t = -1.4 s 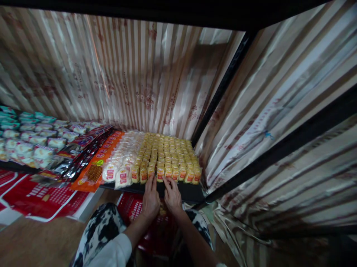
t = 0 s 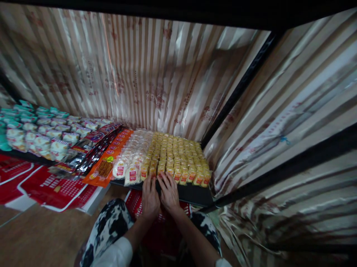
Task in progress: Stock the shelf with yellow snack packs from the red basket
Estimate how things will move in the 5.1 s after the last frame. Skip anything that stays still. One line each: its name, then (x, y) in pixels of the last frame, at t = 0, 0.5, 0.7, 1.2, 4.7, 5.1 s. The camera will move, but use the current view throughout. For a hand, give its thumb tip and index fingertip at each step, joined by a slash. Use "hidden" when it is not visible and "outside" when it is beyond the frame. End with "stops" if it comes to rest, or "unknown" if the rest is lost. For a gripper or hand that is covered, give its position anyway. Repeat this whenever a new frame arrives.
left hand: (153, 190)/(156, 177) (152, 188)/(154, 175) (153, 187)/(154, 173) (152, 184)/(155, 171) (161, 219)/(158, 217) (160, 216)/(157, 214)
right hand: (165, 189)/(158, 177) (163, 185)/(157, 174) (164, 185)/(158, 174) (163, 184)/(158, 173) (170, 210)/(165, 213) (173, 212)/(169, 209)

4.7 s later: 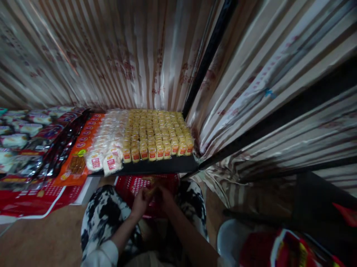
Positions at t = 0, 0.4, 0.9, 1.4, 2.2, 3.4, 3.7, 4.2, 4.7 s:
yellow snack pack: (152, 191) (152, 191) (159, 185) (166, 181) (174, 178) (175, 155) stops
left hand: (151, 194)/(148, 193) (147, 194)/(144, 192) (154, 187)/(152, 188) (161, 185)/(160, 180) (172, 186)/(168, 173) (174, 168)/(174, 160) (175, 166)/(178, 159) stops
right hand: (158, 184)/(154, 187) (158, 187)/(155, 185) (165, 183)/(166, 183) unknown

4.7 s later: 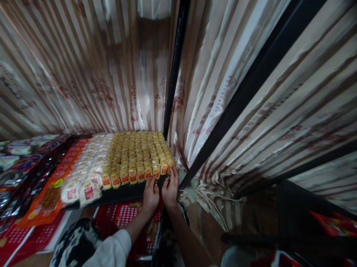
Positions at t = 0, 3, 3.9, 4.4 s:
yellow snack pack: hidden (128, 220) (122, 188) (123, 183)
left hand: (155, 185)/(157, 177) (133, 222)/(130, 222) (119, 198)/(118, 191) (117, 196)/(120, 188)
right hand: (168, 179)/(170, 168) (134, 211)/(133, 210) (124, 192)/(125, 185) (125, 188)/(125, 185)

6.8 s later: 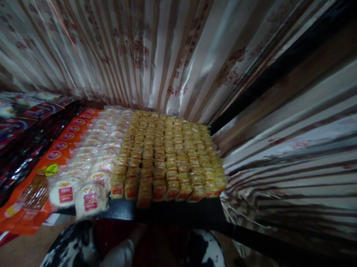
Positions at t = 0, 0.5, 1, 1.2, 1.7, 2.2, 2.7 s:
yellow snack pack: hidden hidden (139, 239) (132, 242) (123, 218) (127, 199) (128, 199)

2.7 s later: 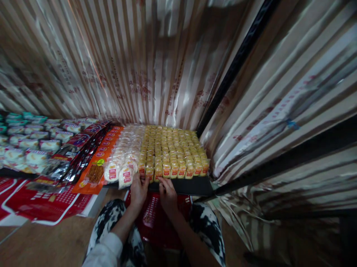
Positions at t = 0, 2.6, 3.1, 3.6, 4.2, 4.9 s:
yellow snack pack: hidden hidden (155, 206) (155, 201) (163, 186) (139, 179)
left hand: (147, 176)/(145, 177) (168, 203)/(169, 202) (155, 202)/(155, 202) (158, 205)/(155, 202) (163, 195)/(164, 188) (137, 185)/(135, 181)

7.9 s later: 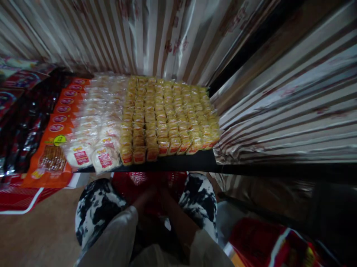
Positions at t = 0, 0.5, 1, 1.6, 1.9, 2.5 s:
yellow snack pack: hidden hidden hidden (149, 190) (151, 184) (162, 163)

